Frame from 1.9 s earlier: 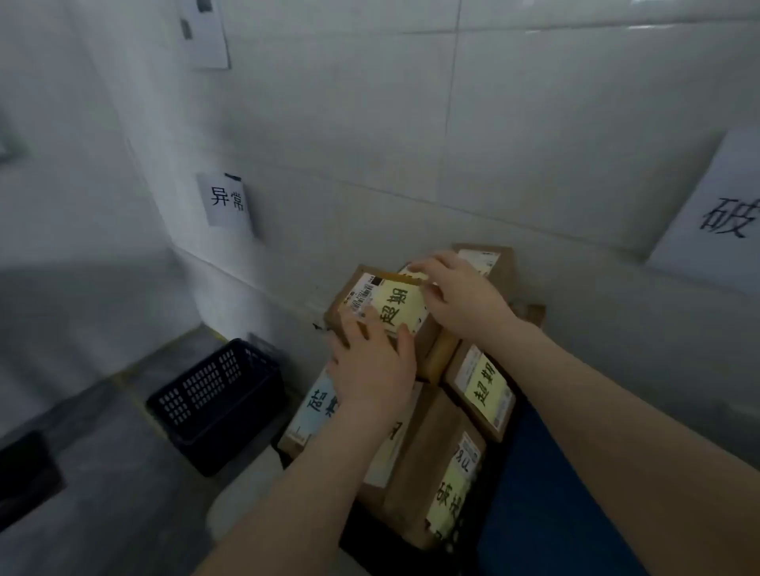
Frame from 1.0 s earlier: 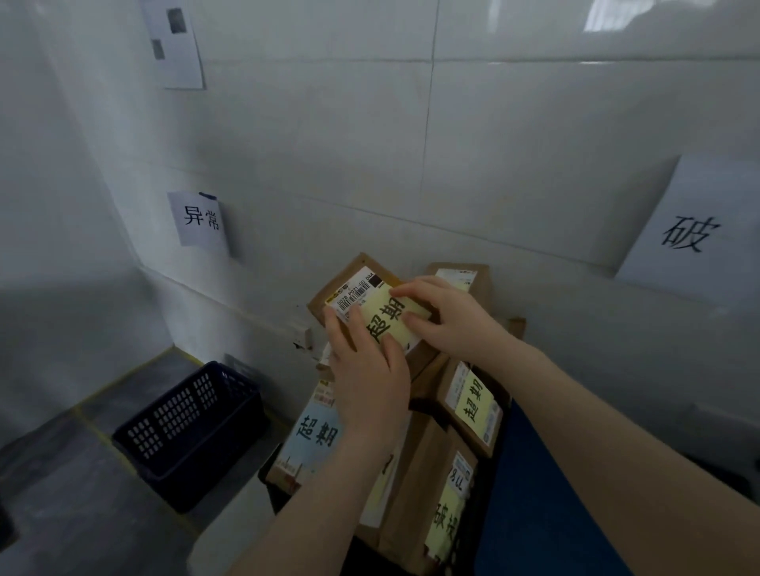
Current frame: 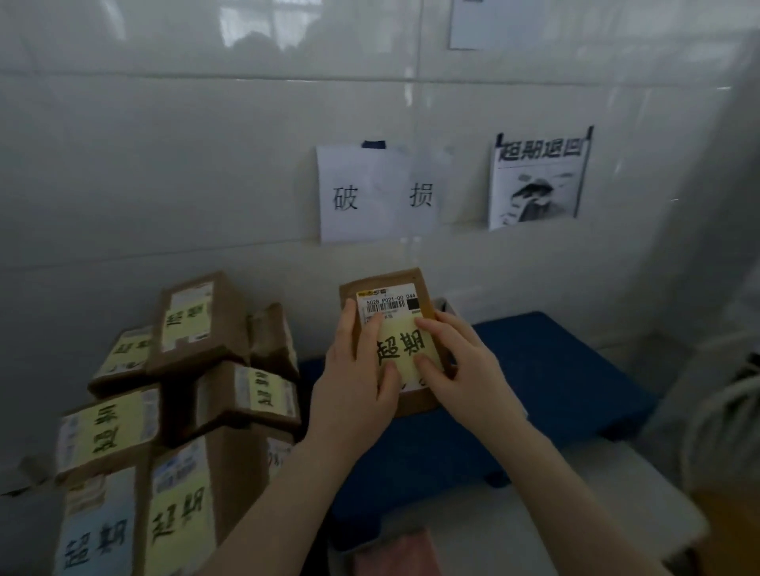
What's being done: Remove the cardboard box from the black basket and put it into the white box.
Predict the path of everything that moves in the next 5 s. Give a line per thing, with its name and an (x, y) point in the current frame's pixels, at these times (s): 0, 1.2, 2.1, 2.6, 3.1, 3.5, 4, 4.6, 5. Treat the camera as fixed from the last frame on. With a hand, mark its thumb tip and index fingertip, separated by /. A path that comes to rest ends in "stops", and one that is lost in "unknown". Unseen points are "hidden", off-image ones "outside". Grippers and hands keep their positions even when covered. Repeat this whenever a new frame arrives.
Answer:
cardboard box with yellow note and QR label: (392, 340) (588, 339) (539, 338) (509, 343) (498, 336) (481, 326) (474, 325) stops
left hand: (394, 356)/(378, 309) (596, 348)/(571, 311) (540, 334)/(521, 319) (512, 338)/(496, 322) (496, 335)/(482, 324) (481, 329)/(469, 315) (459, 297)/(449, 284) (341, 392)/(325, 373) (292, 434)/(279, 413)
right hand: (418, 355)/(418, 317) (610, 348)/(605, 321) (549, 332)/(539, 318) (517, 342)/(508, 328) (507, 338)/(498, 323) (488, 328)/(481, 315) (500, 303)/(492, 293) (374, 368)/(355, 354) (307, 413)/(286, 400)

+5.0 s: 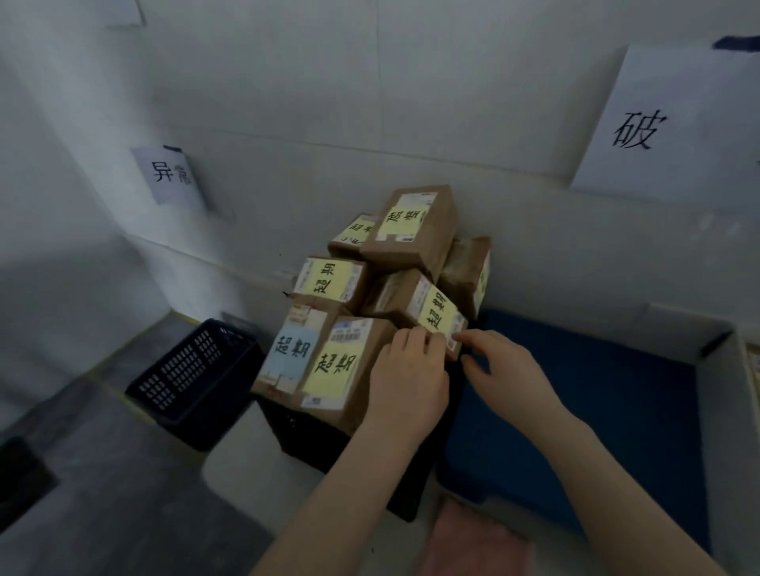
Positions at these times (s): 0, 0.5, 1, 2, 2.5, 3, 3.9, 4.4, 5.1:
cardboard box with blue note: (293, 349) (293, 349) (293, 349) (293, 349) (293, 349) (313, 345) (360, 352) (510, 395) outside
cardboard box with yellow note and bluish barcode label: (346, 368) (343, 367) (380, 380) (400, 397) (386, 398) (398, 395) stops
left hand: (440, 363)/(439, 338) (294, 370)/(300, 350) (341, 383)/(347, 359) (387, 399)/(383, 366) (319, 366)/(322, 340) (296, 355)/(298, 321) (348, 373)/(347, 325) (497, 420)/(496, 357) outside
right hand: (464, 354)/(451, 331) (329, 374)/(348, 332) (380, 391)/(394, 353) (410, 406)/(414, 374) (382, 366)/(384, 337) (297, 370)/(318, 330) (365, 377)/(372, 335) (520, 431)/(533, 379) outside

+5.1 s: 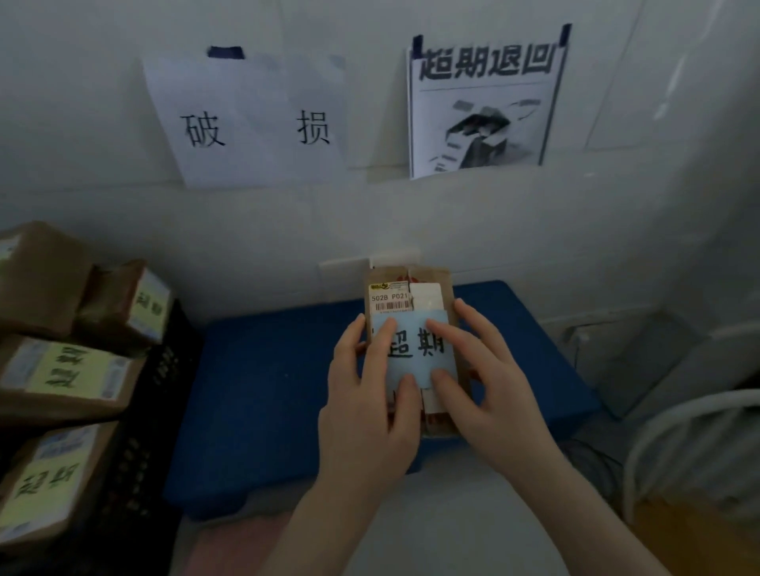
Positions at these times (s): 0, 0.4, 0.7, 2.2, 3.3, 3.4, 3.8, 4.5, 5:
cardboard box with blue note: (412, 348) (441, 329) (451, 321) (448, 292) (452, 285) stops
left hand: (415, 379)/(392, 314) (445, 347)/(423, 297) (455, 332)/(436, 288) (453, 283)/(438, 266) (289, 335)/(270, 316) (229, 374)/(209, 351) (14, 521)/(2, 494) outside outside
right hand: (431, 373)/(427, 324) (461, 342)/(456, 303) (468, 331)/(463, 296) (457, 283)/(451, 268) (328, 320)/(309, 303) (274, 351)/(254, 332) (62, 476)/(42, 450) outside outside

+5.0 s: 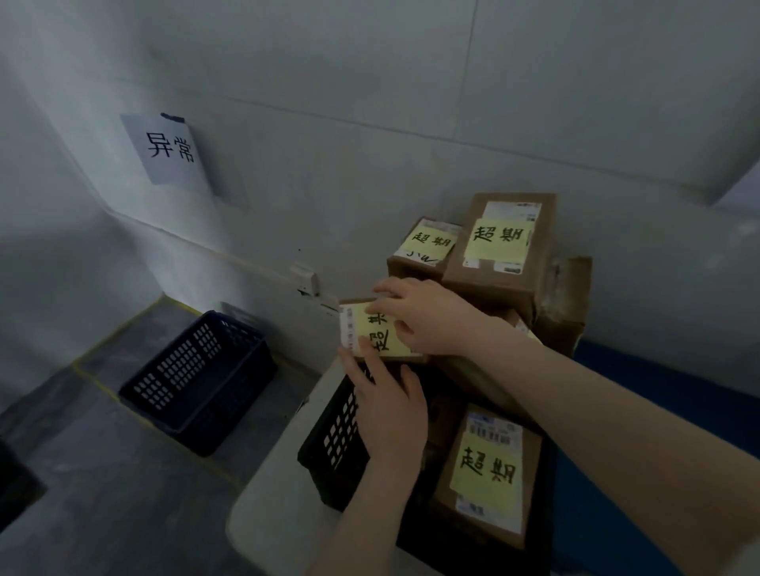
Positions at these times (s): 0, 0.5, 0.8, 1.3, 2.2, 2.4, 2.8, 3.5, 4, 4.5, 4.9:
small cardboard box with yellow note: (380, 330) (372, 338) (372, 331) (550, 390) outside outside outside outside outside outside outside
left hand: (405, 364)/(360, 334) (378, 352)/(349, 325) (374, 355)/(352, 313) (555, 422)/(544, 348) outside outside outside outside outside outside outside
right hand: (394, 320)/(366, 304) (382, 337)/(361, 312) (394, 339)/(378, 302) (602, 437)/(608, 367) outside outside outside outside outside outside outside

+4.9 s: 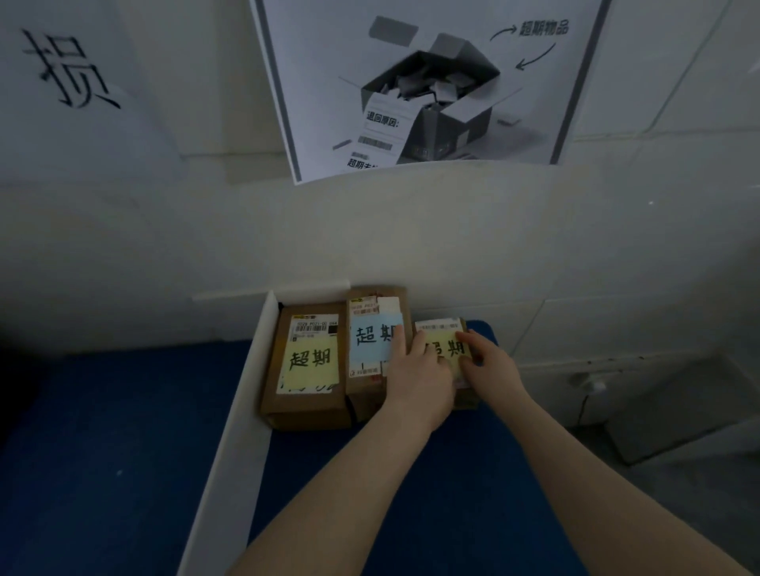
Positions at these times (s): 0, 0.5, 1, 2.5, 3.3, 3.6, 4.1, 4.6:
small cardboard box with yellow note: (445, 356) (443, 347) (425, 346) hidden hidden hidden hidden hidden
left hand: (446, 380)/(434, 359) (451, 359)/(436, 335) (331, 392)/(321, 342) outside outside outside outside outside
right hand: (466, 357)/(460, 331) (461, 344)/(457, 322) (405, 355)/(396, 320) outside outside outside outside outside

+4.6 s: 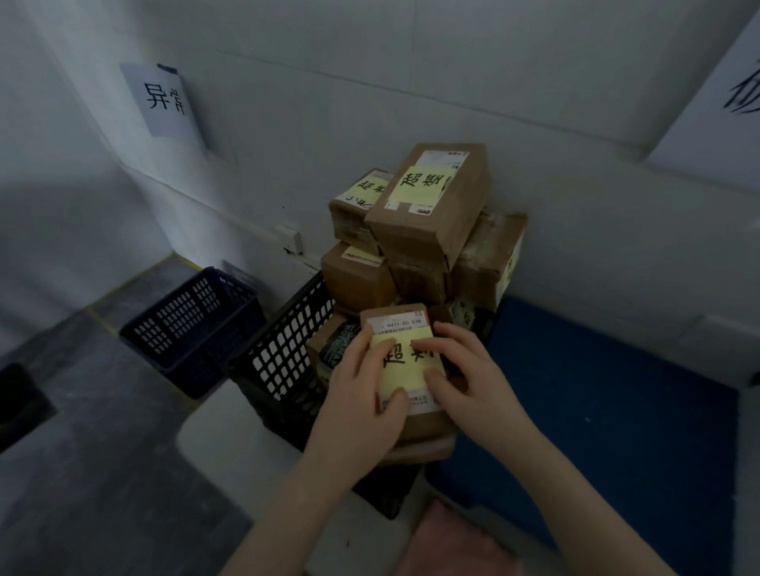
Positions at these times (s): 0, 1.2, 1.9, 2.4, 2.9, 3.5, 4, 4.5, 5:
cardboard box with yellow note and numbered label: (405, 367) outside outside outside outside outside outside outside outside
left hand: (405, 389)/(396, 335) outside outside outside outside outside outside (665, 546)/(632, 465) (410, 556)/(397, 480)
right hand: (425, 368)/(412, 344) outside outside outside outside outside outside outside (474, 513)/(457, 454)

